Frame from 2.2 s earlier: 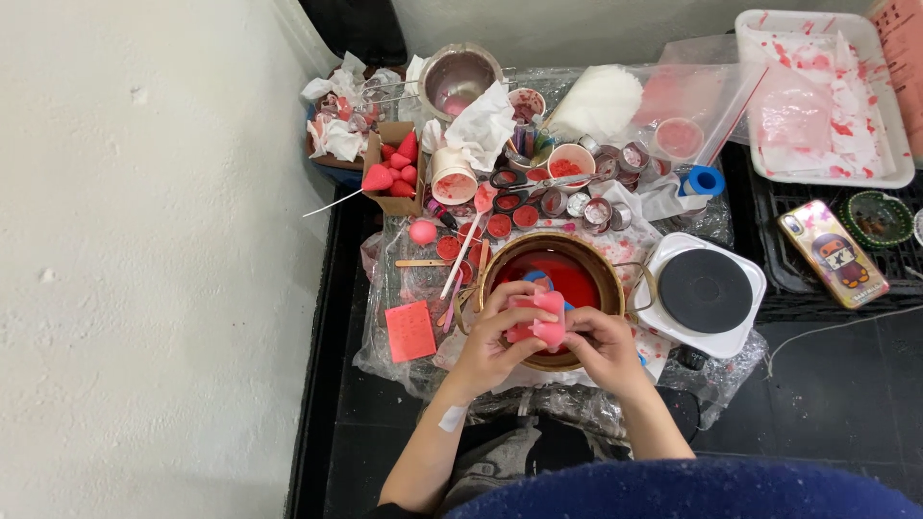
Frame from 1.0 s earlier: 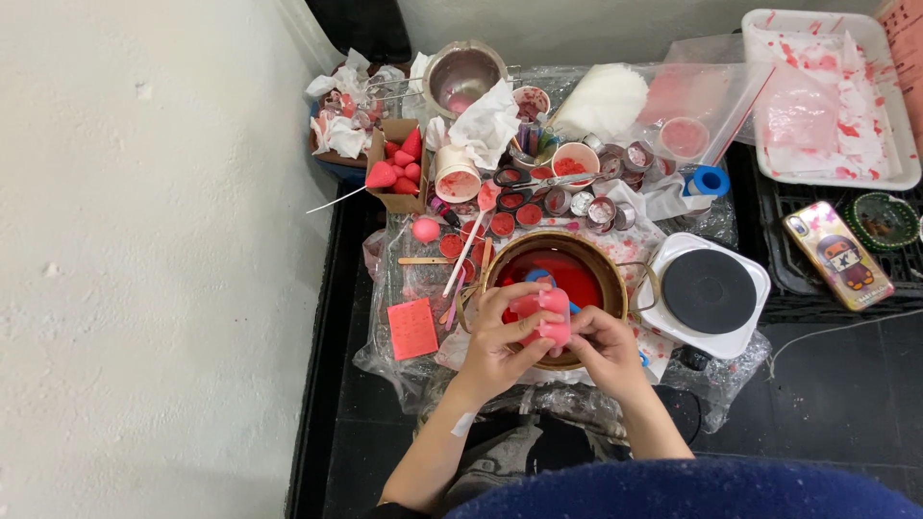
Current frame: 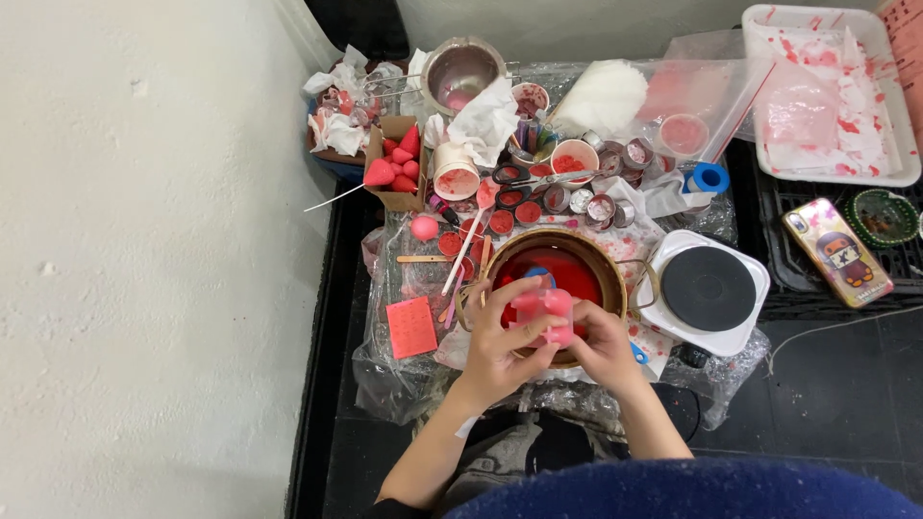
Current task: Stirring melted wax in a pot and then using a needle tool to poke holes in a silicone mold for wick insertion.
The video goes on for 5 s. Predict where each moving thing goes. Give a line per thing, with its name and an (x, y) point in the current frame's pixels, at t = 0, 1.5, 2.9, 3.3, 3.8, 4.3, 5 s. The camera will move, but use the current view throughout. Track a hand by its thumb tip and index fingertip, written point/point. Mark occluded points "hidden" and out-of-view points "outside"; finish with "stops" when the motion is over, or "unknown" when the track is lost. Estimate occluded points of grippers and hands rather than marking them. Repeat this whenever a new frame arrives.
pink silicone mold: (549, 319) (546, 322) (497, 291) (509, 290) (516, 291) (520, 290) (546, 309)
left hand: (553, 349)/(560, 322) (548, 344)/(550, 323) (465, 275)/(488, 266) (479, 268)/(510, 263) (482, 272)/(508, 262) (498, 288)/(515, 282) (545, 322)/(549, 303)
right hand: (559, 334)/(566, 329) (559, 338)/(554, 336) (556, 322)/(543, 316) (544, 327)/(541, 314) (546, 323)/(540, 310) (551, 320)/(537, 316) (569, 332)/(555, 328)

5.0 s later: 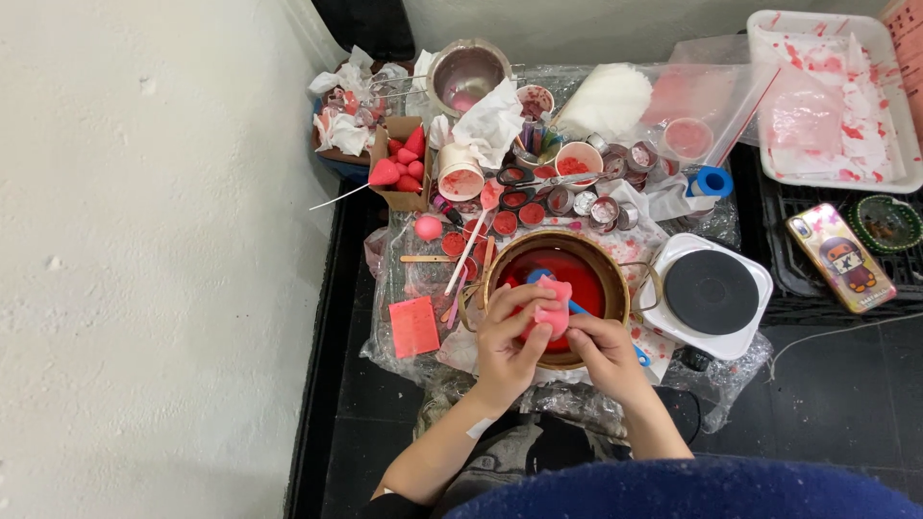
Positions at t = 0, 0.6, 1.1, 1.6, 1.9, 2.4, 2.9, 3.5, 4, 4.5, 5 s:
pink silicone mold: (549, 310) (567, 322) (565, 325) (561, 327) (565, 327) (575, 331) (575, 328) (562, 322) (553, 309) (565, 317) (574, 324)
left hand: (548, 322)/(552, 303) (569, 344)/(571, 324) (560, 340)/(568, 328) (560, 342)/(565, 330) (565, 344)/(568, 331) (575, 352)/(579, 338) (570, 347)/(575, 331) (562, 343)/(568, 331) (542, 322)/(554, 312) (564, 336)/(569, 324) (572, 343)/(576, 333)
right hand: (571, 334)/(557, 329) (577, 340)/(561, 329) (576, 349)/(555, 343) (580, 353)/(565, 366) (581, 354)/(565, 365) (581, 357)/(563, 356) (581, 353)/(560, 350) (577, 350)/(562, 346) (581, 343)/(570, 332) (581, 345)/(567, 340) (577, 346)/(565, 344)

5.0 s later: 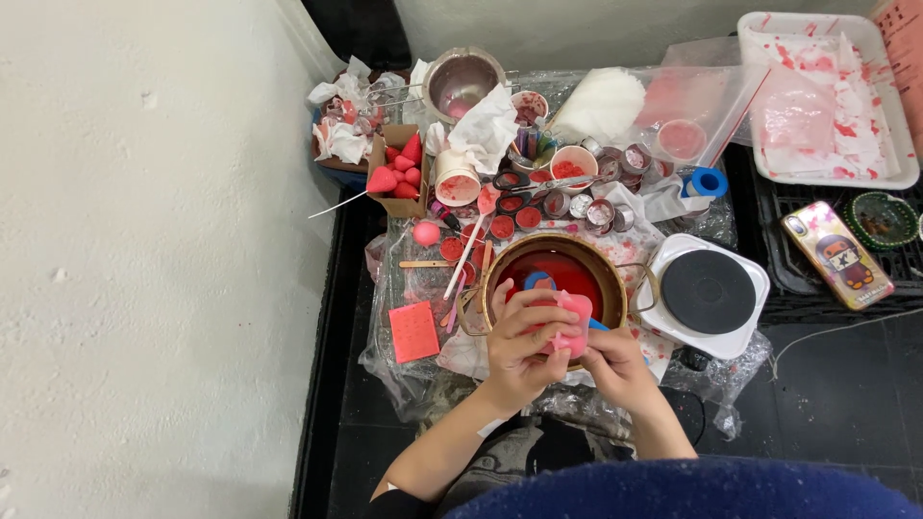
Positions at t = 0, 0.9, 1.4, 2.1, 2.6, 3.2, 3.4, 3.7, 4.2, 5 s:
pink silicone mold: (571, 324) (578, 326) (545, 296) (535, 300) (550, 313) (558, 314) stops
metal needle tool: hidden hidden (572, 320) (582, 313) (622, 307) (630, 306) (630, 304) (633, 305) (627, 303) (631, 297)
left hand: (569, 343)/(574, 333) (576, 347)/(582, 333) (553, 306)/(560, 300) (503, 288)/(523, 280) (555, 331)/(549, 298) (566, 338)/(556, 305) (565, 334)/(549, 309) (570, 337)/(553, 313) (555, 315)/(551, 311) (560, 323)/(556, 298)
right hand: (576, 347)/(564, 344) (577, 346)/(565, 349) (569, 332)/(565, 316) (589, 320)/(588, 309) (634, 307)/(622, 305) (642, 303)/(626, 304) (627, 301)/(615, 302) (632, 302)/(618, 307) (619, 299)/(608, 303) (618, 295)/(610, 300)

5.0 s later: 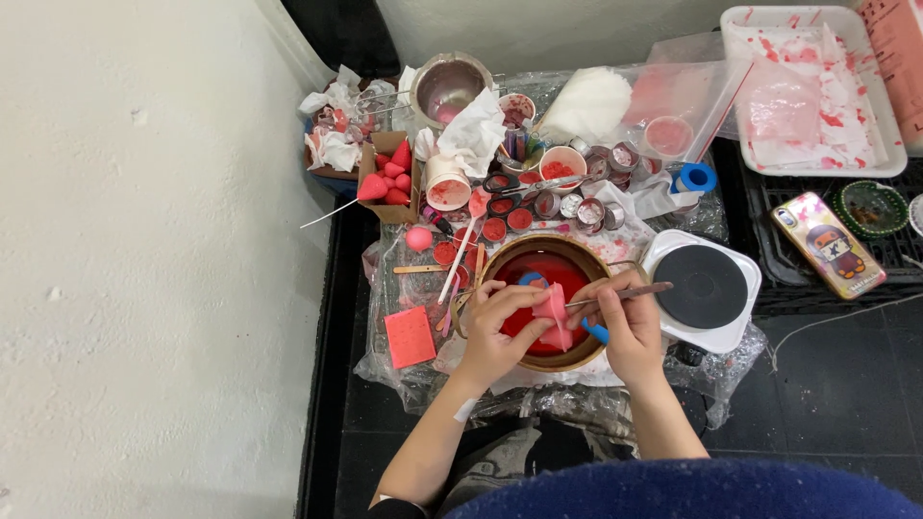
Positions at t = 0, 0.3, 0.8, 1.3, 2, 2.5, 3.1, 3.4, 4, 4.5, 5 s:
pink silicone mold: (552, 316) (547, 313) (546, 314) (538, 321) (523, 311) (535, 323) (547, 323) (542, 314) (545, 315) (538, 315) (494, 296)
metal needle tool: (619, 294) (614, 296) (611, 287) (604, 294) (596, 293) (598, 296) (587, 290) (588, 289) (586, 289) (594, 292) (649, 282)
left hand: (550, 323)/(545, 298) (549, 324)/(540, 302) (545, 323)/(539, 299) (532, 315)/(523, 295) (530, 320)/(534, 295) (531, 324)/(528, 300) (546, 328)/(544, 301) (537, 322)/(533, 304) (552, 328)/(541, 312) (545, 322)/(529, 309) (463, 287)/(479, 273)
right hand: (606, 293)/(599, 298) (605, 292)/(598, 300) (606, 281)/(601, 290) (596, 295)/(587, 291) (588, 288)/(591, 297) (589, 293)/(593, 297) (586, 278)/(587, 291) (593, 277)/(586, 289) (587, 282)/(579, 289) (592, 283)/(585, 292) (660, 273)/(652, 283)

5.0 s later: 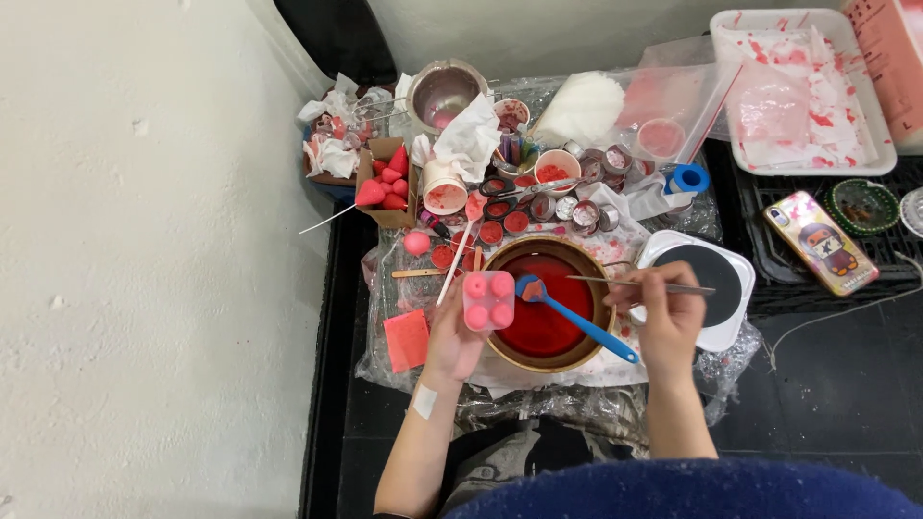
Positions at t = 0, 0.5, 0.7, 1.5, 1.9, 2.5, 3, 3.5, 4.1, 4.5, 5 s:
pink silicone mold: (489, 300) (513, 307) (517, 307) (535, 295) (520, 304) (525, 306) (526, 309) (528, 313) (536, 311) (545, 309) (545, 311)
metal needle tool: (640, 284) (609, 297) (612, 302) (602, 291) (613, 293) (602, 313) (603, 313) (603, 312) (605, 303) (610, 297) (627, 295)
left hand: (458, 291)/(473, 277) (483, 289)/(508, 274) (489, 286)/(516, 279) (495, 315)/(502, 285) (505, 313)/(501, 289) (505, 309)/(511, 287) (506, 309)/(512, 289) (513, 312)/(518, 291) (535, 317)/(532, 286) (542, 322)/(537, 294) (537, 323)/(538, 297)
right hand: (651, 275)/(643, 284) (616, 291)/(594, 292) (607, 296)/(584, 297) (566, 293)/(585, 290) (594, 286)/(580, 273) (590, 310)/(574, 308) (592, 309)/(576, 310) (591, 309)/(573, 310) (596, 301)/(577, 304) (606, 295)/(588, 304) (640, 291)/(617, 299)

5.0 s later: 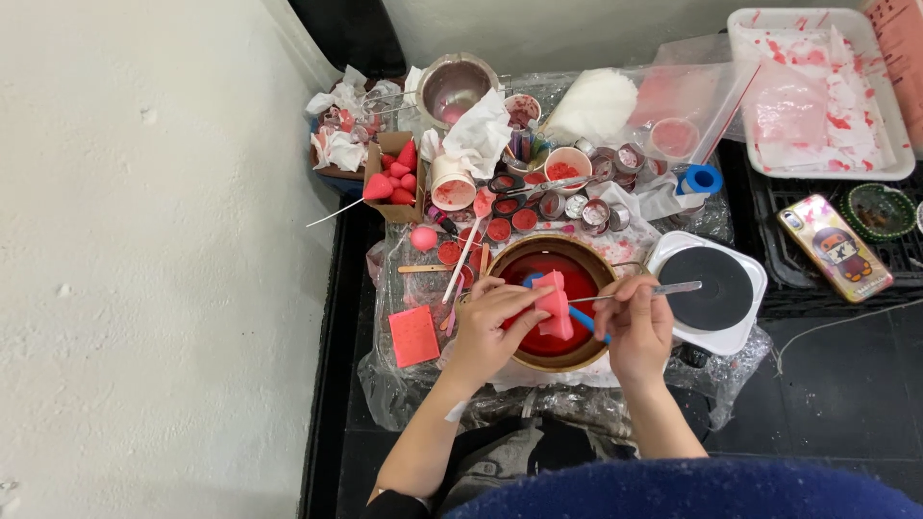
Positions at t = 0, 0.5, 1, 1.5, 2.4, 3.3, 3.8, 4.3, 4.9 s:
pink silicone mold: (554, 306) (555, 310) (561, 312) (566, 309) (563, 309) (561, 306) (563, 308) (547, 311) (528, 299)
metal needle tool: (636, 291) (634, 302) (632, 308) (637, 308) (636, 306) (626, 293) (605, 285) (600, 304) (589, 288)
left hand: (546, 318)/(547, 292) (547, 320)/(551, 296) (558, 321)/(559, 296) (560, 324)/(565, 299) (562, 324)/(559, 303) (565, 325)/(560, 299) (565, 324)/(557, 300) (547, 314)/(546, 286) (520, 299)/(525, 280)
right hand: (650, 288)/(626, 296) (634, 299)/(614, 306) (629, 307)/(606, 311) (638, 305)/(616, 311) (634, 305)/(613, 305) (618, 295)/(598, 306) (602, 286)/(587, 298) (592, 299)/(582, 301) (608, 283)/(592, 286)

